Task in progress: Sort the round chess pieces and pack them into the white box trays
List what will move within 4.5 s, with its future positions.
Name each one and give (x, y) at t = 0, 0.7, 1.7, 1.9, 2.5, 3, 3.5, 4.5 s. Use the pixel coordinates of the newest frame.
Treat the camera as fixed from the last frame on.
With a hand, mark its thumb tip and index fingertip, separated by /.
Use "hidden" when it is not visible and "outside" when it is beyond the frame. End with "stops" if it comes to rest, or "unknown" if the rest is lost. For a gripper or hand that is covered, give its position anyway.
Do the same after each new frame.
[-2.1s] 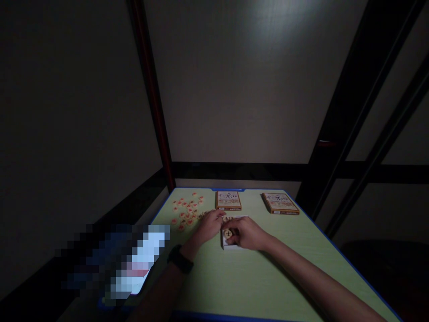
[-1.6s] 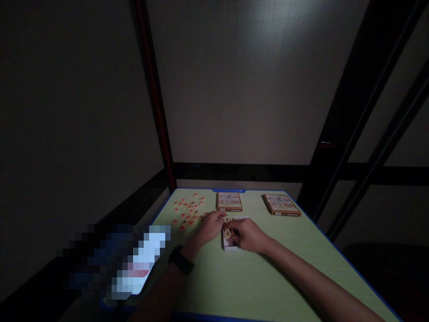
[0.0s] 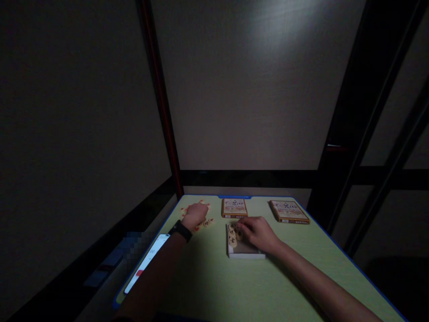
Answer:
round wooden chess piece, black character: hidden hidden (237, 210) (234, 208) (235, 208) (242, 217) (242, 217) (246, 241)
left hand: (201, 219)/(204, 217) (209, 221)/(215, 220) (240, 214)/(237, 208) (239, 211)/(234, 206) (236, 209)/(235, 205) (241, 215)/(238, 211) (242, 216)/(240, 213) (230, 210)/(232, 213)
right hand: (239, 225)/(237, 230) (240, 225)/(238, 230) (245, 216)/(242, 208) (244, 214)/(243, 208) (245, 214)/(242, 206) (239, 220)/(237, 213) (239, 220)/(237, 213) (252, 244)/(249, 246)

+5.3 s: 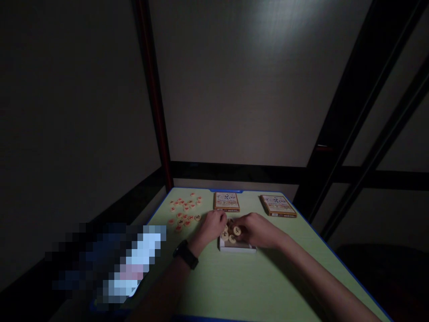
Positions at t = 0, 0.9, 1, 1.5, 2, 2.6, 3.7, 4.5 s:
left hand: (223, 215)/(227, 221) (223, 215)/(225, 221) (224, 215)/(225, 222) (210, 204)/(211, 206) (180, 220)/(186, 217) (188, 200)/(191, 198) (196, 198)/(201, 194) (231, 204)/(226, 198)
right hand: (243, 235)/(236, 237) (234, 241)/(227, 234) (235, 241)/(226, 232) (231, 237)/(226, 225) (232, 222)/(233, 229) (234, 219)/(233, 226) (235, 216)/(234, 221) (241, 205)/(238, 196)

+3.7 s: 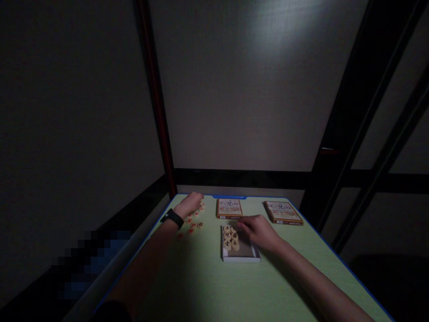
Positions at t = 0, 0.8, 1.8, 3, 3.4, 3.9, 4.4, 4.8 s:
round wooden chess piece, black character: hidden (228, 208) (234, 217) (236, 221) (237, 221) (236, 231) (236, 237) (238, 231)
left hand: (199, 205)/(204, 201) (233, 212)/(228, 205) (234, 221)/(238, 213) (238, 226)/(242, 217) (237, 225)/(239, 217) (240, 240)/(229, 221) (237, 243)/(233, 229) (232, 247)/(229, 225)
right hand: (238, 224)/(237, 229) (243, 212)/(240, 203) (238, 216)/(236, 213) (238, 220)/(237, 214) (238, 218)/(237, 214) (236, 241)/(226, 234) (235, 248)/(230, 237) (236, 241)/(231, 230)

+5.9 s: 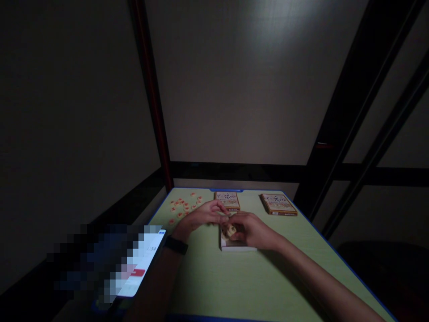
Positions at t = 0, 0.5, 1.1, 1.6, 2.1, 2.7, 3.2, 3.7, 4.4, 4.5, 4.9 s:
round wooden chess piece, black character: (231, 231) (227, 240) (229, 235) (227, 241) stops
left hand: (229, 221)/(224, 213) (227, 204)/(221, 207) (226, 228)/(220, 221) (222, 239)/(219, 227) (222, 232)/(220, 227) (221, 235)/(219, 230) (221, 236)/(219, 231) (220, 214)/(218, 213) (171, 202)/(177, 200) unknown
right hand: (233, 239)/(223, 229) (229, 249)/(221, 241) (229, 246)/(227, 238) (230, 241)/(223, 244) (230, 244)/(220, 248) (241, 239)/(233, 234) (243, 239)/(233, 235) (241, 234)/(235, 230) (237, 223)/(235, 226) (238, 223)/(235, 226) (236, 219)/(233, 222)

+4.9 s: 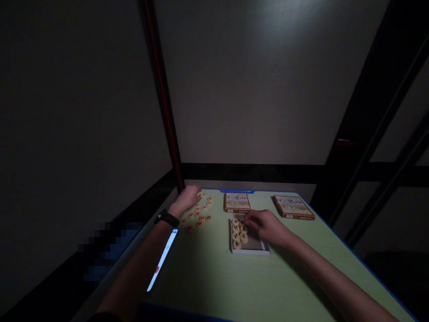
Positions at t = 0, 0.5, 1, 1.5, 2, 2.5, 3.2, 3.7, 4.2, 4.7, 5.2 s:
round wooden chess piece, black character: (200, 194) (242, 222) (250, 242) (249, 243) (244, 246) stops
round wooden chess piece, black character: (208, 217) (208, 217) (208, 217) (208, 217) (208, 217) (208, 217) (208, 217) (249, 240) hidden hidden hidden
left hand: (198, 198)/(200, 197) (242, 228)/(243, 207) (207, 223)/(207, 220) (209, 222)/(209, 220) (209, 216)/(209, 216) (201, 209)/(200, 216) (208, 219)/(207, 217) (252, 244)/(250, 242) (249, 246)/(249, 241) (229, 233)/(225, 241) (231, 257)/(226, 261)
right hand: (247, 222)/(243, 224) (242, 227)/(236, 221) (251, 253)/(251, 244) (250, 256)/(250, 247) (254, 251)/(251, 242) (246, 243)/(248, 238) (250, 241)/(249, 236) (249, 234)/(251, 232) (250, 241)/(249, 238) (249, 242)/(248, 240) (250, 243)/(246, 241)

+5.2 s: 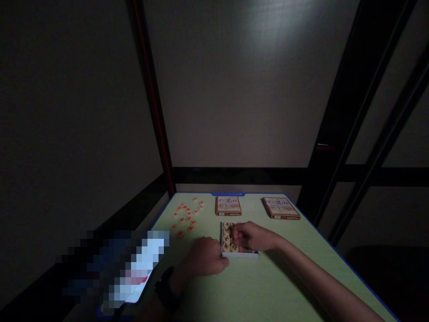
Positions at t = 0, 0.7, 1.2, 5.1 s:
right hand: (240, 245)/(237, 243) (239, 245)/(237, 243) (241, 245)/(237, 243) (204, 208)/(200, 212)

